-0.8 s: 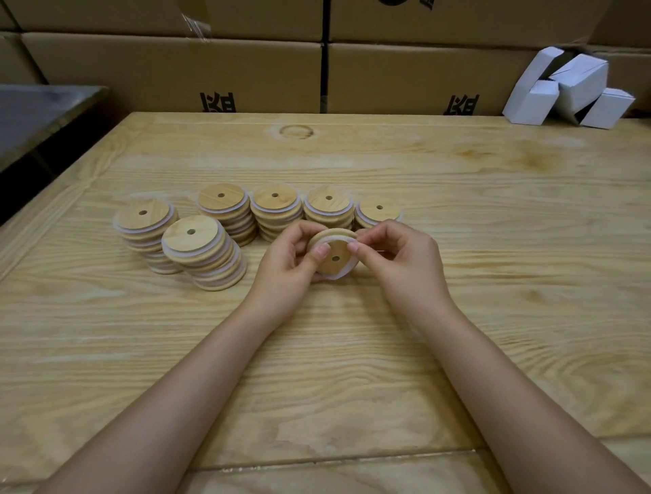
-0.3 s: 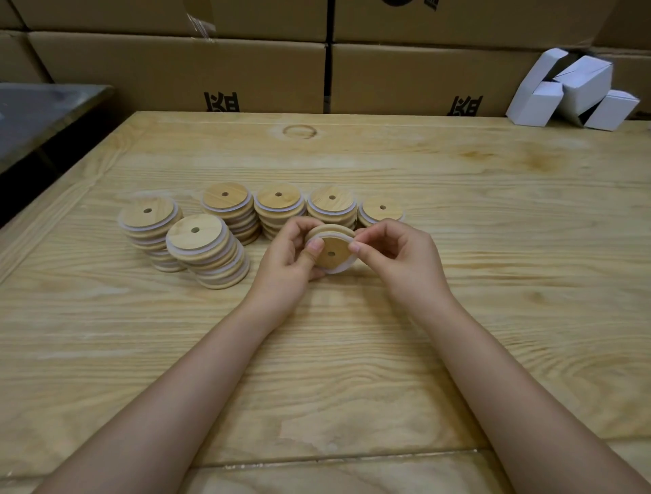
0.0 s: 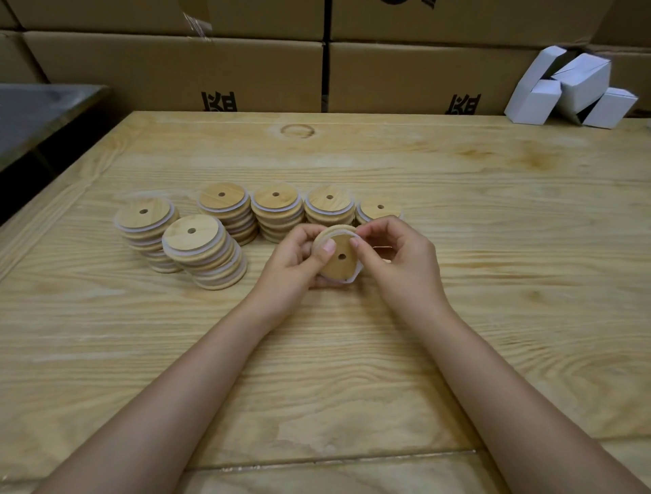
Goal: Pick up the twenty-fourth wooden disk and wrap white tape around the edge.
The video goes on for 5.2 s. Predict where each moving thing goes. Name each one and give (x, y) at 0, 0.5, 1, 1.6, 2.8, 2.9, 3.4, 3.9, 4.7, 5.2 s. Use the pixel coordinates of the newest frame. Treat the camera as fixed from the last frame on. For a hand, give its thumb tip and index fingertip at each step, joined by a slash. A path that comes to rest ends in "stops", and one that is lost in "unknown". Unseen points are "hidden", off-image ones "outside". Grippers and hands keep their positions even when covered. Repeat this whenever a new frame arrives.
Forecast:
wooden disk with white edge band: (339, 254) (334, 253) (330, 248) (336, 246) (327, 248) (326, 247) (324, 255) (324, 246) (383, 208) (380, 200)
left hand: (330, 241)/(336, 234) (331, 243)/(336, 237) (324, 243)/(330, 231) (330, 241)/(331, 231) (317, 238)/(331, 229) (316, 236)/(333, 227) (319, 242)/(339, 239) (316, 236)/(332, 227) (331, 241)/(344, 248) (341, 252)/(339, 275)
right hand: (351, 239)/(356, 236) (350, 241)/(354, 240) (350, 237)/(355, 238) (353, 240)/(358, 234) (353, 233)/(348, 234) (351, 237)/(344, 231) (361, 239)/(356, 240) (338, 250)/(344, 224) (367, 222)/(393, 187) (369, 210)/(387, 177)

